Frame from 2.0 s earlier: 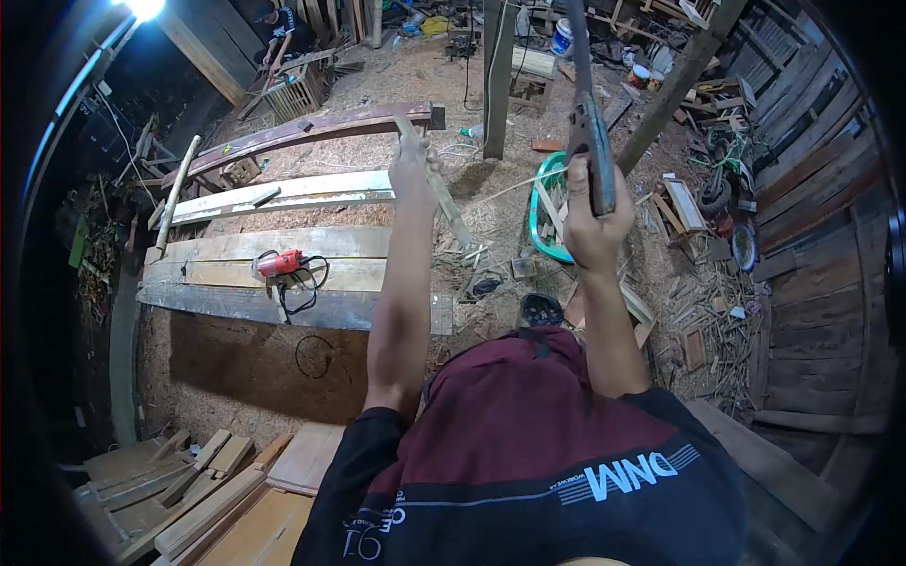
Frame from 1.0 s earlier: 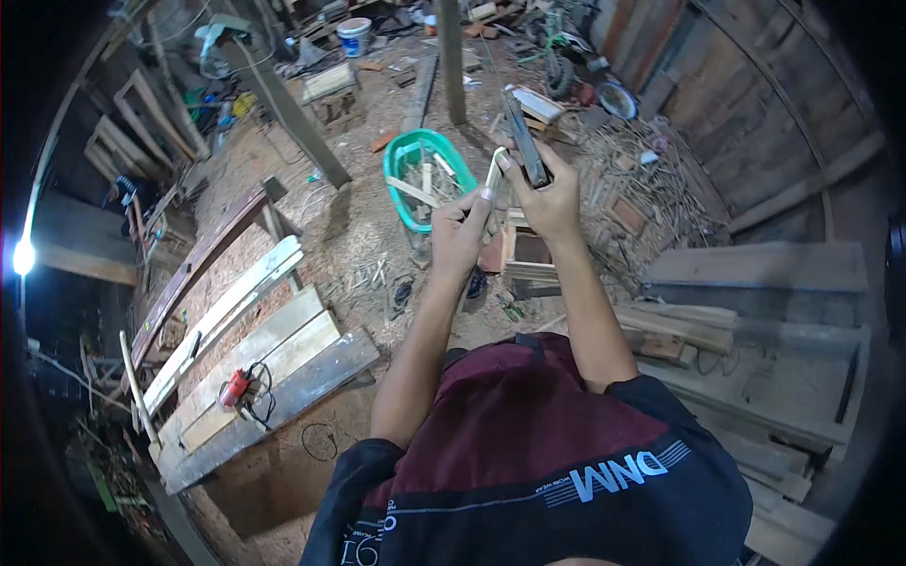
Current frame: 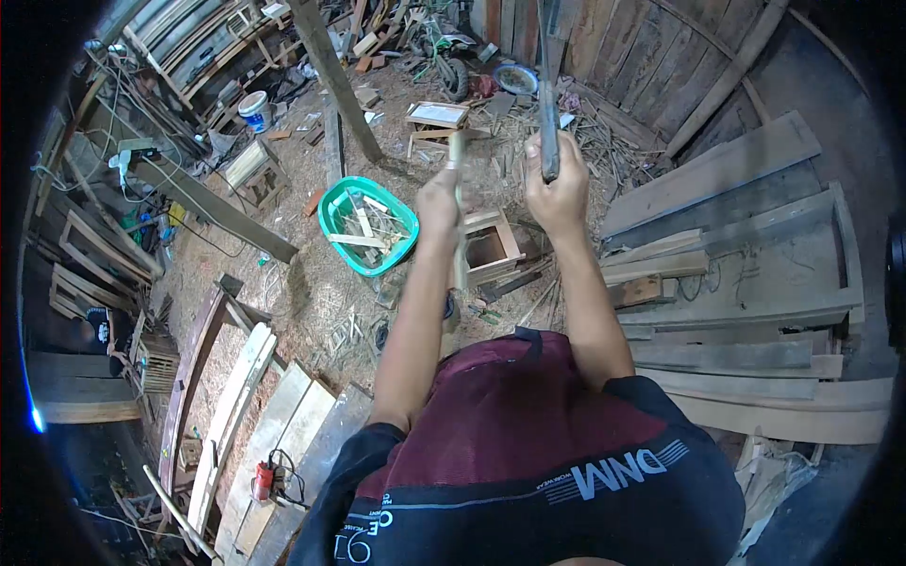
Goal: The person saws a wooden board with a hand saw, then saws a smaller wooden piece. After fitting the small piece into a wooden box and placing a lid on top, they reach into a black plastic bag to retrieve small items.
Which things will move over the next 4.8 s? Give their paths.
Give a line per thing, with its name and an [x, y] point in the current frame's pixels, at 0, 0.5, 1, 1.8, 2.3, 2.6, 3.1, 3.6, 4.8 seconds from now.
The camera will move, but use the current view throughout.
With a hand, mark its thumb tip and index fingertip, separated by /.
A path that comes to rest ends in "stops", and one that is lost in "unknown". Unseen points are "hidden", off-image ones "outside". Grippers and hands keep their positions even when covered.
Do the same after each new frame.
hand saw with dark handle: [548, 99] [534, 132] [520, 203] [522, 268] [524, 276] stops
thin pale wooden strip: [459, 209] [451, 220] [502, 270] [498, 269] [474, 239] [474, 235] [476, 230] stops
left hand: [453, 166]/[467, 175] [442, 175]/[463, 185] [501, 265]/[507, 265] [495, 266]/[496, 265] [472, 244]/[472, 243] [470, 243]/[471, 242] [449, 242]/[447, 239] stops
right hand: [532, 147]/[538, 141] [512, 152]/[516, 144] [514, 228]/[518, 230] [517, 284]/[519, 287] [492, 245]/[491, 238] [490, 247]/[490, 241] [494, 238]/[492, 231] [505, 233]/[507, 230] [505, 226]/[505, 222]

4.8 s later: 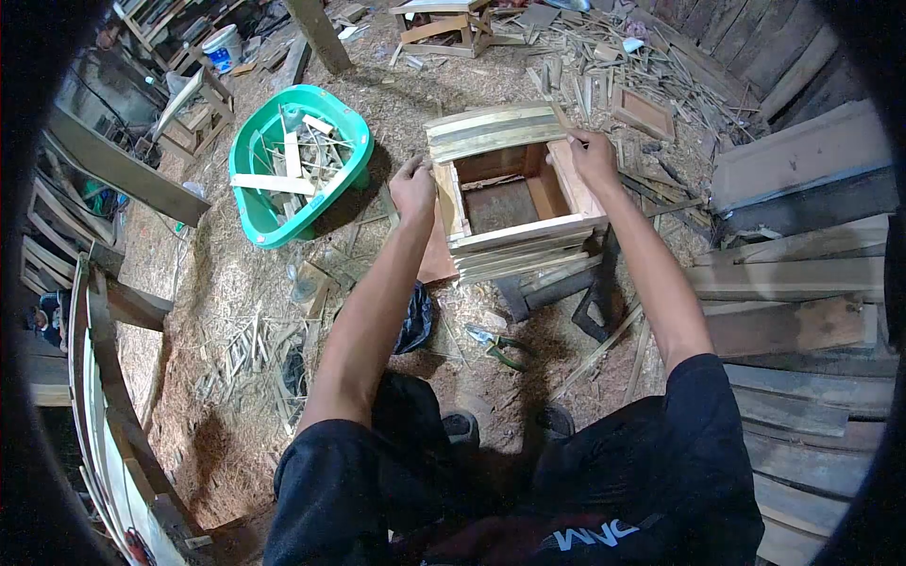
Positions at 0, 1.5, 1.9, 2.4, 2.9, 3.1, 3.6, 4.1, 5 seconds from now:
black plastic bag: [413, 320] [413, 320] [413, 320] [383, 325] [387, 312] [386, 314] [384, 311] [381, 292] [386, 296]
left hand: [425, 162]/[416, 155] [449, 159]/[417, 146] [449, 230]/[439, 203] [368, 290]/[363, 288] [391, 342]/[386, 329] [385, 348]/[383, 335] [374, 343]/[369, 321] [386, 310]/[375, 287] [378, 325]/[393, 307]
right hand: [570, 137]/[569, 131] [567, 143]/[569, 128] [493, 246]/[488, 234] [393, 300]/[393, 295] [400, 317]/[389, 313] [402, 321]/[390, 314] [408, 322]/[401, 295] [397, 297]/[389, 297] [399, 297]/[393, 297]

